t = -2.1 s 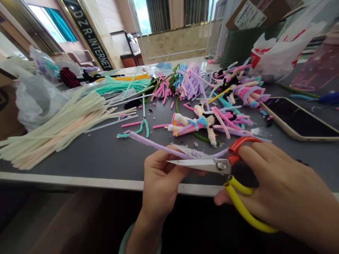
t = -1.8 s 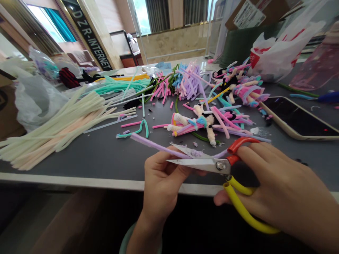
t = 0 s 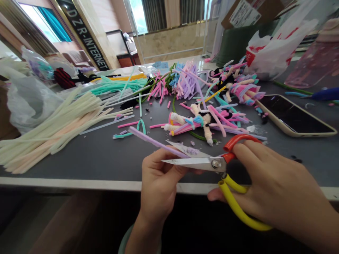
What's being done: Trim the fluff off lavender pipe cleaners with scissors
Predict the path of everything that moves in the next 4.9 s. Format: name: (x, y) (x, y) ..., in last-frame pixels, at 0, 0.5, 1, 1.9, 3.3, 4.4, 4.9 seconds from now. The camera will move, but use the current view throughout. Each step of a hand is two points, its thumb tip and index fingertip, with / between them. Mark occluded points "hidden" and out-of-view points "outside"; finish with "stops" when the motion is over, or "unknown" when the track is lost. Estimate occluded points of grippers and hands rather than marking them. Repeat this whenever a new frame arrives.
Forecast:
left hand: (203, 159)/(191, 157) (201, 156)/(190, 157) (201, 156)/(191, 156) (195, 153)/(185, 151) (196, 154)/(185, 154) (196, 153)/(186, 154) (194, 152)/(184, 153)
right hand: (213, 180)/(229, 163) (218, 173)/(227, 163) (210, 187)/(226, 166) (210, 191)/(228, 164) (212, 190)/(225, 159) (209, 186)/(221, 157) (213, 189)/(226, 159)

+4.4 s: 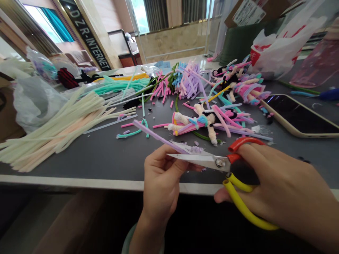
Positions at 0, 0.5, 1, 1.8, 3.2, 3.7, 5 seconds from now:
lavender pipe cleaner: (181, 150) (181, 150) (182, 150) (186, 150) (189, 152) (192, 150) (194, 156)
left hand: (203, 153)/(192, 154) (200, 152)/(190, 153) (202, 153)/(193, 152) (200, 151)/(196, 155) (201, 154)/(199, 157) (194, 152)/(196, 153) (200, 156)/(193, 154)
right hand: (215, 186)/(226, 157) (220, 190)/(231, 160) (221, 188)/(233, 162) (221, 188)/(241, 176) (218, 199)/(236, 177) (219, 194)/(234, 169) (216, 204)/(232, 170)

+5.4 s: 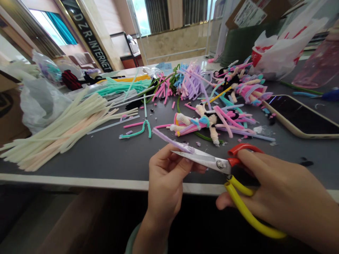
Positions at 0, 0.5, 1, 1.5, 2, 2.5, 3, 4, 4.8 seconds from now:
lavender pipe cleaner: (196, 155) (195, 154) (198, 155) (200, 156) (199, 155) (203, 157) stops
left hand: (203, 153)/(197, 151) (205, 154)/(197, 151) (210, 158)/(200, 153) (215, 159)/(203, 158) (212, 159)/(200, 157) (214, 159)/(210, 160) (215, 159)/(212, 161) (212, 158)/(211, 160) (210, 161)/(212, 161)
right hand: (219, 204)/(236, 173) (221, 203)/(238, 174) (219, 204)/(231, 169) (218, 204)/(234, 170) (219, 201)/(241, 181) (216, 196)/(235, 175) (222, 184)/(239, 179) (220, 201)/(236, 171) (222, 184)/(237, 170)

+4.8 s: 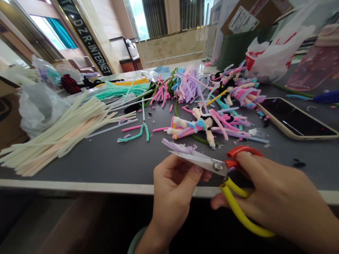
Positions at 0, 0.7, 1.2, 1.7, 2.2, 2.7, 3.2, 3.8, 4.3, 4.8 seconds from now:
lavender pipe cleaner: (200, 159) (198, 161) (198, 163) (199, 163) (201, 164) (200, 165) (199, 164) (203, 164) stops
left hand: (205, 164)/(206, 165) (183, 151)/(184, 152) (182, 155)/(190, 154) (187, 158)/(187, 162) (193, 159)/(193, 165) (192, 157)/(193, 165) (189, 158)/(193, 167) (196, 162)/(198, 169) (203, 164)/(204, 173) (201, 163)/(202, 172)
right hand: (217, 187)/(233, 172) (215, 190)/(234, 175) (213, 204)/(231, 175) (211, 207)/(228, 171) (211, 208)/(230, 171) (214, 205)/(231, 175) (217, 205)/(236, 184) (211, 206)/(229, 170) (211, 206)/(230, 174) (214, 205)/(230, 175)

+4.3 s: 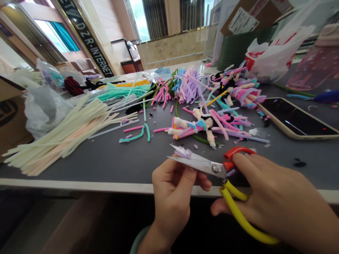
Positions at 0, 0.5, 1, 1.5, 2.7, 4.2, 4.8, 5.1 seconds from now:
scissors with red and yellow handles: (218, 169) (218, 169) (217, 169) (217, 169) (217, 169) (217, 169) (219, 164) (235, 148)
left hand: (203, 163)/(204, 172) (201, 163)/(202, 171) (200, 162)/(202, 171) (206, 166)/(207, 173) (204, 166)/(208, 172) (205, 168)/(210, 177) (206, 165)/(212, 177) (203, 162)/(207, 172)
right hand: (211, 204)/(230, 173) (213, 203)/(230, 175) (217, 198)/(235, 180) (213, 200)/(229, 173) (212, 204)/(228, 169) (210, 202)/(228, 173) (215, 188)/(229, 167) (226, 184)/(244, 163)

